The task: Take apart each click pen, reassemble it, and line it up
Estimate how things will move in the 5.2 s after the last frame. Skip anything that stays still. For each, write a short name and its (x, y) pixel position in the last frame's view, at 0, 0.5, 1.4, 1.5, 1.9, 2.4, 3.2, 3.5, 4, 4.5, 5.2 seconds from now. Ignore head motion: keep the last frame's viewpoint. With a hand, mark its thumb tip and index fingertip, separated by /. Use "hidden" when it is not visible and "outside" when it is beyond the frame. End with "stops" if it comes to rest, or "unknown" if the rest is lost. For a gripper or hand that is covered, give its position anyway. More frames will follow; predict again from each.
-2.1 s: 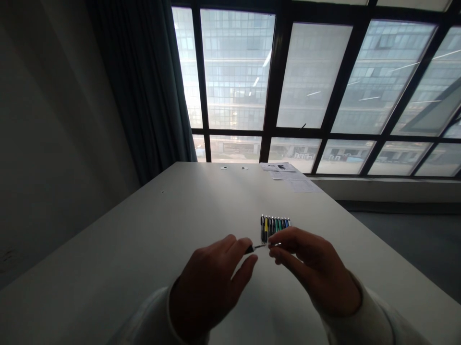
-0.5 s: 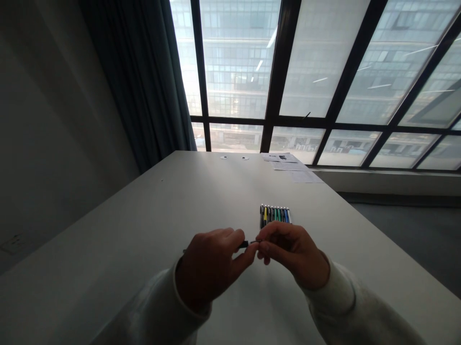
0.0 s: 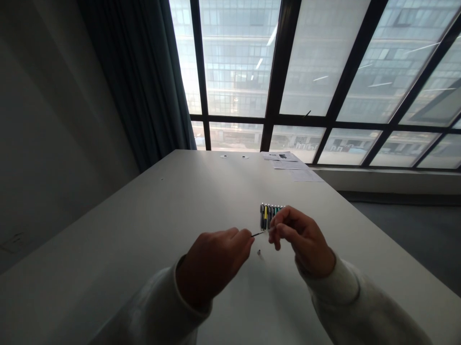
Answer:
white click pen with black grip: hidden hidden hidden hidden hidden (241, 239) (229, 255) (237, 266) (241, 268) (238, 269) (244, 277)
small pen spring: (269, 230) hidden hidden hidden (269, 256) stops
thin pen ink refill: (257, 234) (257, 236) (256, 234) (256, 233) (261, 229) (280, 265) stops
left hand: (251, 243)/(245, 250) (250, 243)/(242, 250) (251, 240)/(244, 249) (251, 240)/(245, 250) (254, 241)/(244, 252) (250, 239)/(241, 247) (240, 229)/(244, 229) (246, 242)/(244, 237) (249, 247)/(246, 242) (243, 240)/(244, 238) (249, 268)/(247, 261)
right hand: (275, 225)/(277, 228) (268, 254)/(273, 259) (258, 244)/(253, 237) (258, 244)/(252, 236) (276, 221)/(274, 221) (278, 253)/(280, 258) (279, 240)/(283, 248) (286, 247)/(290, 256) stops

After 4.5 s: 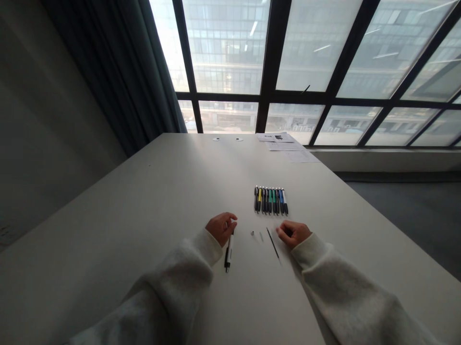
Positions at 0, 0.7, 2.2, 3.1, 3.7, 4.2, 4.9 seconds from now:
white click pen with black grip: (230, 249) (235, 257) stops
left hand: (235, 223)/(237, 221) (240, 249)/(239, 242) (221, 232)/(212, 231) (221, 232)/(212, 231) (221, 232)/(212, 231) (222, 231)/(212, 230) (228, 228)/(214, 230)

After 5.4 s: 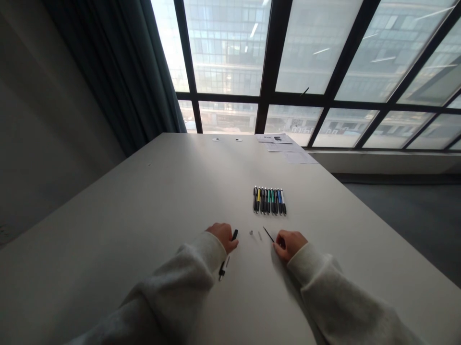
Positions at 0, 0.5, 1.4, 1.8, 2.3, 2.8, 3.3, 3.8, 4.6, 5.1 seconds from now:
white click pen with black grip: (228, 256) (234, 233) (250, 234) (248, 234) (249, 232) (248, 231) (245, 227) (244, 225) (248, 227) (249, 228)
small pen spring: (260, 236) (260, 236) (260, 236) (260, 236) (260, 236) (260, 236) (260, 236) (261, 236) (267, 210) (265, 210)
thin pen ink refill: (272, 239) (280, 237) (291, 199) (265, 215) (265, 215) (264, 215) (258, 211) (251, 206) (261, 214) (261, 214)
left hand: (236, 241)/(229, 242) (241, 223)/(242, 223) (255, 235)/(260, 233) (253, 235)/(257, 233) (255, 232)/(257, 230) (253, 232)/(255, 230) (250, 226)/(252, 224) (246, 223)/(246, 220) (251, 230)/(254, 227) (253, 231)/(257, 229)
right hand: (276, 245)/(277, 247) (280, 244)/(283, 245) (278, 215)/(280, 211) (267, 223)/(265, 216) (262, 221)/(264, 220) (268, 223)/(267, 225) (267, 219)/(261, 207) (264, 238)/(263, 235) (269, 214)/(274, 209) (268, 210)/(271, 208)

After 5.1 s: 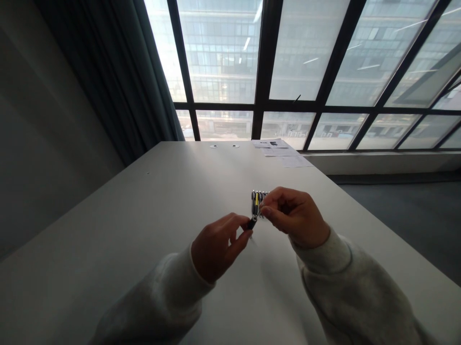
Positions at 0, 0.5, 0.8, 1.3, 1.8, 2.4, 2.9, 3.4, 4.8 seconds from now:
white click pen with black grip: (244, 229) (244, 228) (242, 228) (243, 227) (239, 231) (239, 228) (239, 229) (238, 229) (237, 223)
silver pen tip cone: (251, 237) (251, 237) (251, 237) (254, 237) (276, 206) (266, 213) (265, 214) (261, 218) hidden
left hand: (249, 232)/(252, 230) (248, 232)/(251, 230) (247, 230)/(250, 228) (247, 231)/(249, 228) (243, 230)/(250, 227) (241, 230)/(253, 220) (243, 230)/(253, 223) (243, 230)/(252, 223) (241, 225)/(247, 218)
right hand: (261, 211)/(264, 209) (255, 220)/(259, 216) (256, 222)/(251, 212) (256, 246)/(251, 243) (273, 214)/(273, 201) (270, 219)/(270, 205) (268, 220)/(268, 205) (263, 222)/(263, 218) (258, 221)/(266, 229)

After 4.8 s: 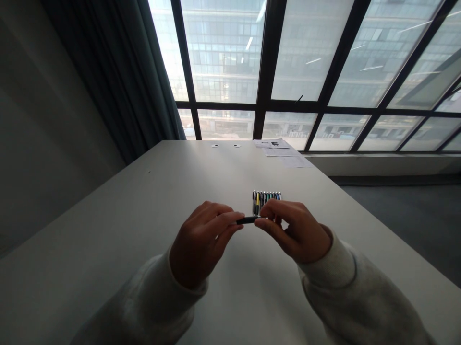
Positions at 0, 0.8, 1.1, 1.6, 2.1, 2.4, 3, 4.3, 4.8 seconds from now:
white click pen with black grip: (236, 222) (242, 198) (275, 211) (258, 228) (233, 211) (223, 216) (227, 222) (248, 201) (249, 201)
silver pen tip cone: hidden hidden (297, 175) (260, 193) (244, 188) hidden hidden hidden hidden
left hand: (240, 224)/(246, 218) (210, 203)/(211, 192) (247, 248)/(260, 247) (256, 267)/(267, 266) (230, 246)/(242, 219) (205, 188)/(219, 198) (221, 201)/(227, 208) (248, 201)/(248, 201) (249, 201)/(250, 203)
right hand: (257, 221)/(265, 229) (284, 195)/(281, 203) (288, 190)/(286, 191) (255, 235)/(255, 223) (260, 208)/(260, 187) (230, 238)/(234, 245) (234, 237)/(238, 244) (239, 238)/(241, 235) (239, 238)/(241, 235)

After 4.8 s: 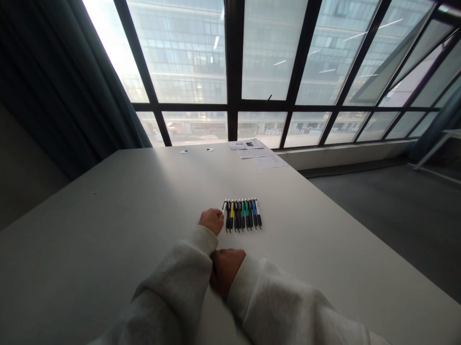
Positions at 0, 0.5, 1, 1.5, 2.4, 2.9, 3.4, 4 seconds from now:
white click pen with black grip: (223, 215) (224, 215) (224, 215) (224, 215) (224, 212) (223, 212) (220, 213) (199, 219)
row of colored click pens: (243, 215) (243, 215) (243, 215) (243, 215) (242, 216) (241, 215) (239, 216) (219, 221)
left hand: (222, 216)/(224, 217) (222, 215)/(223, 215) (225, 215)/(223, 218) (225, 215)/(223, 218) (247, 244)/(253, 214) (245, 233)/(251, 216) (240, 234)/(247, 217) (219, 239)/(227, 222)
right hand: (209, 269)/(213, 263) (209, 269)/(213, 264) (209, 269)/(213, 263) (209, 269)/(214, 263) (256, 210)/(258, 199) (248, 213)/(252, 202) (245, 215)/(248, 203) (224, 219)/(230, 206)

